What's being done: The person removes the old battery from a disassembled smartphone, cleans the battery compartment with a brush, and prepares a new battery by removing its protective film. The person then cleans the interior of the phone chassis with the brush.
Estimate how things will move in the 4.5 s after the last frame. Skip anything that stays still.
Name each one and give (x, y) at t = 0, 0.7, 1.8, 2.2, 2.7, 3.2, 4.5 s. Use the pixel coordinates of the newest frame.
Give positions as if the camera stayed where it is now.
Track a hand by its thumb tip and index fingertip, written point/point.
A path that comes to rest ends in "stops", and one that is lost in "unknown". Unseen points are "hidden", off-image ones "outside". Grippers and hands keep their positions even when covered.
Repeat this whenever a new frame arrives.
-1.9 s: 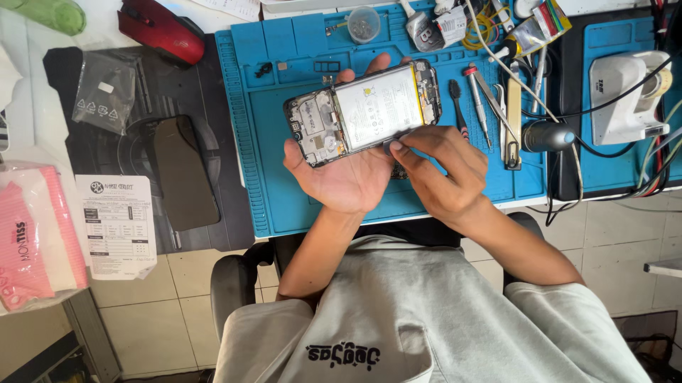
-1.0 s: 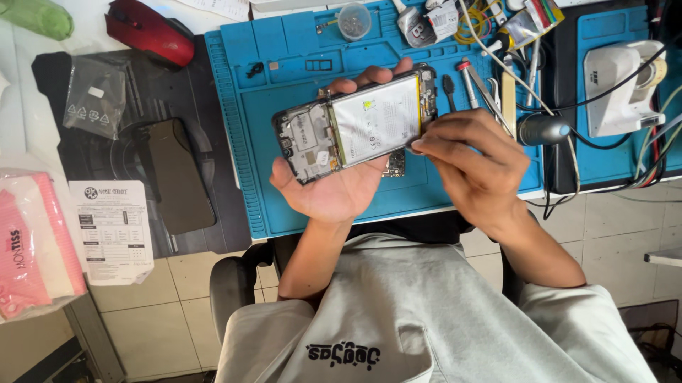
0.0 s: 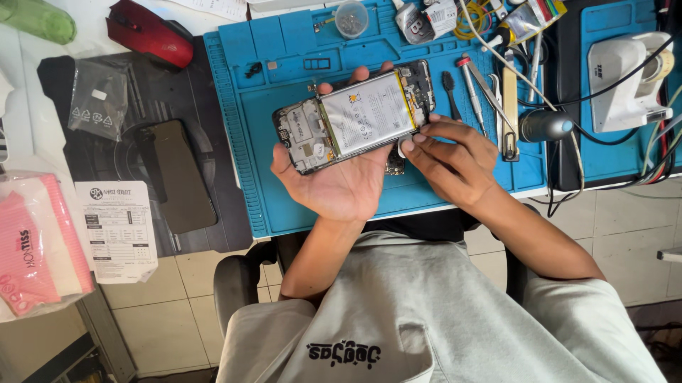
opened smartphone chassis with silver battery: (355, 116) (356, 143) (363, 150) (363, 152) (361, 148) (354, 149) (360, 154)
small thin pry pick: (405, 146) (420, 126) (432, 133) (432, 134) (421, 124) (416, 129) (395, 134)
left hand: (273, 148)/(329, 92) (250, 161)/(350, 116) (254, 169)/(362, 129) (254, 169)/(364, 131) (256, 172)/(366, 130) (266, 147)/(371, 138) (282, 156)/(374, 139)
right hand: (402, 143)/(406, 146) (425, 126)/(431, 124) (437, 127)/(442, 128) (437, 130)/(443, 131) (422, 126)/(429, 119) (429, 134)/(426, 124) (406, 135)/(404, 126)

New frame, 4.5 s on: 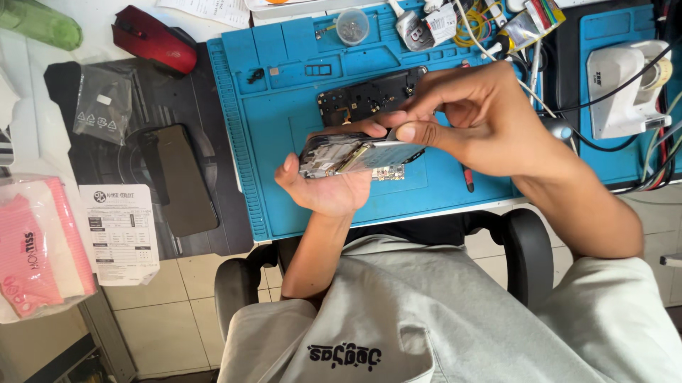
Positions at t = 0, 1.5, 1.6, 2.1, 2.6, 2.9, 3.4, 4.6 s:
opened smartphone chassis with silver battery: (359, 154) (359, 157) (359, 155) (355, 161) (351, 159) (354, 159) (353, 152) (343, 141)
small thin pry pick: (393, 134) (416, 141) (414, 139) (422, 152) (412, 144) (390, 144) (395, 146) (388, 139)
left hand: (282, 157)/(373, 139) (274, 154)/(362, 142) (270, 154)/(356, 145) (269, 165)/(361, 151) (270, 165)/(361, 147) (289, 166)/(381, 141) (295, 145)/(375, 145) (260, 121)/(313, 137)
right hand: (404, 135)/(402, 127) (428, 143)/(426, 138) (429, 140)/(425, 136) (435, 159)/(432, 151) (420, 144)/(421, 137) (399, 151)/(400, 139) (404, 154)/(398, 138) (402, 141)/(402, 133)

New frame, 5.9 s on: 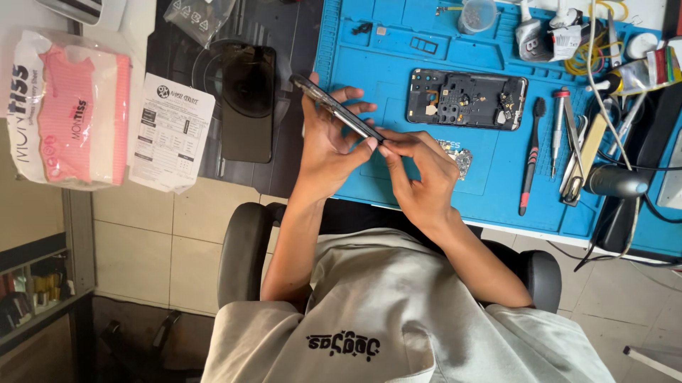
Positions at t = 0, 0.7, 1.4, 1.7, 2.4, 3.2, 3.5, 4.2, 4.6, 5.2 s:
opened smartphone chassis with silver battery: (338, 110) (343, 112) (370, 97) (394, 106) (426, 113) (431, 116) (434, 127) (442, 121) (429, 125) (443, 145)
small thin pry pick: (380, 144) (384, 149) (409, 136) (441, 130) (445, 165) (457, 169) (460, 160) (448, 159) (441, 160) (469, 176)
left hand: (372, 144)/(318, 72) (375, 140)/(332, 73) (391, 136)/(349, 75) (387, 123)/(400, 69) (347, 143)/(441, 88) (380, 160)/(433, 83) (392, 186)/(436, 92) (374, 146)/(443, 95) (380, 155)/(422, 93) (438, 220)/(426, 114)
right hand: (383, 147)/(390, 145) (385, 154)/(392, 153) (413, 140)/(417, 136) (443, 134)/(446, 132) (447, 168)/(459, 163) (457, 170)/(469, 174) (463, 168)/(470, 162) (453, 169)/(463, 162) (439, 162)/(452, 161) (467, 167)/(475, 176)

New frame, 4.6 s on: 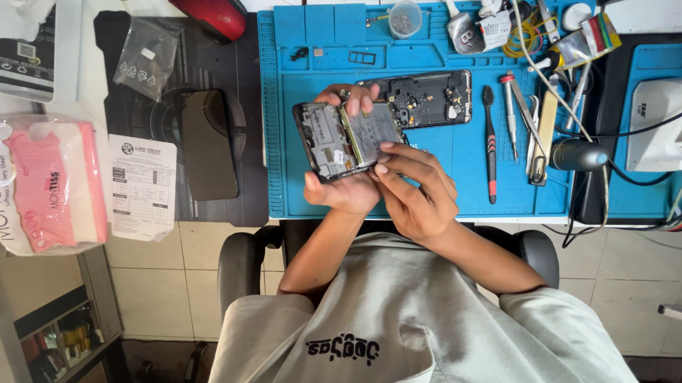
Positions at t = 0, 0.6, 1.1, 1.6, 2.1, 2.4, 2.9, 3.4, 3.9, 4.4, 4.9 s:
opened smartphone chassis with silver battery: (351, 137) (364, 156) (346, 156) (355, 147) (355, 148) (356, 148) (351, 129) (355, 136) (348, 139) (354, 132) (352, 130)
small thin pry pick: (376, 166) (405, 176) (377, 182) (402, 166) (396, 164) (397, 167) (411, 153) (416, 153) (400, 159) (396, 161) (395, 150)
left hand: (307, 178)/(340, 107) (372, 230)/(345, 128) (367, 216)/(334, 121) (319, 198)/(342, 121) (352, 183)/(341, 116) (348, 168)/(336, 118) (292, 136)/(338, 104) (311, 141)/(335, 110) (295, 138)/(324, 114) (301, 129)/(336, 105) (300, 119)/(330, 106)
right hand: (377, 167)/(383, 166) (403, 167)/(408, 175) (377, 182)/(380, 181) (414, 175)/(411, 165) (403, 172)/(402, 159) (406, 171)/(404, 162) (424, 160)/(418, 150) (416, 156)/(420, 145) (406, 164)/(405, 160) (403, 169)/(403, 161) (400, 170)/(401, 153)

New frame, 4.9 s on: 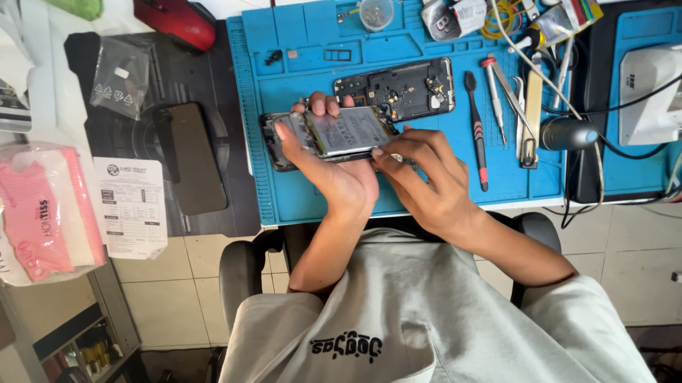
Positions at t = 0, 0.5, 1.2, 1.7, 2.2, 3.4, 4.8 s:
opened smartphone chassis with silver battery: (329, 136) (334, 141) (339, 146) (341, 146) (342, 133) (249, 176) (471, 205)
small thin pry pick: (374, 152) (385, 149) (390, 148) (393, 148) (392, 153) hidden hidden
left hand: (275, 130)/(305, 113) (296, 125)/(315, 118) (309, 132)/(320, 126) (309, 130)/(323, 124) (340, 111)/(328, 94) (275, 210)/(255, 149) (469, 259)/(504, 169)
right hand: (382, 172)/(379, 155) (388, 151)/(390, 150) (392, 148)/(394, 149) (394, 147)/(396, 149) (393, 155)/(401, 150) (216, 341)/(199, 299) outside

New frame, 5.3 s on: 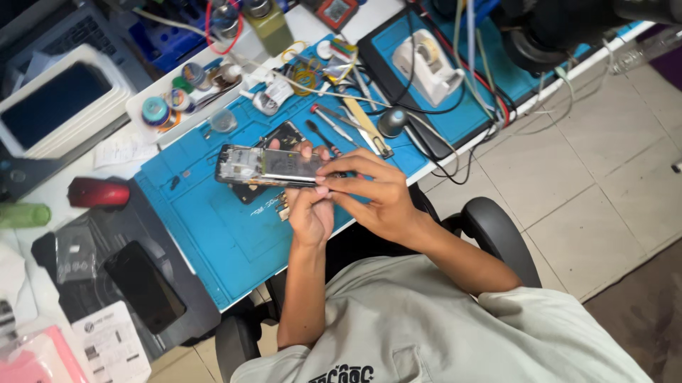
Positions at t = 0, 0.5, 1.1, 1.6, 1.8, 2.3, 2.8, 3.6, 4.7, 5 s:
opened smartphone chassis with silver battery: (273, 168) (263, 174) (246, 167) (230, 177) (222, 173) (222, 174) (233, 185) (211, 164) (217, 137) (216, 142)
small thin pry pick: (320, 183) (294, 183) (287, 165) (269, 167) (260, 162) (254, 157) (266, 163) (261, 159) (279, 138) (279, 140)
left hand: (322, 192)/(279, 138) (249, 196)/(259, 148) (285, 182)/(248, 142) (267, 180)/(234, 156) (253, 177)/(226, 153) (262, 175)/(218, 155) (286, 165)/(226, 163) (239, 173)/(186, 123) (188, 170)/(249, 121) (192, 183)/(254, 129)
right hand: (330, 194)/(325, 181) (301, 187)/(298, 174) (292, 167)/(292, 157) (275, 166)/(276, 159) (262, 158)/(261, 150) (260, 161)/(254, 154) (263, 162)/(269, 161) (263, 161)/(263, 151) (284, 138)/(287, 126) (286, 143)/(289, 132)

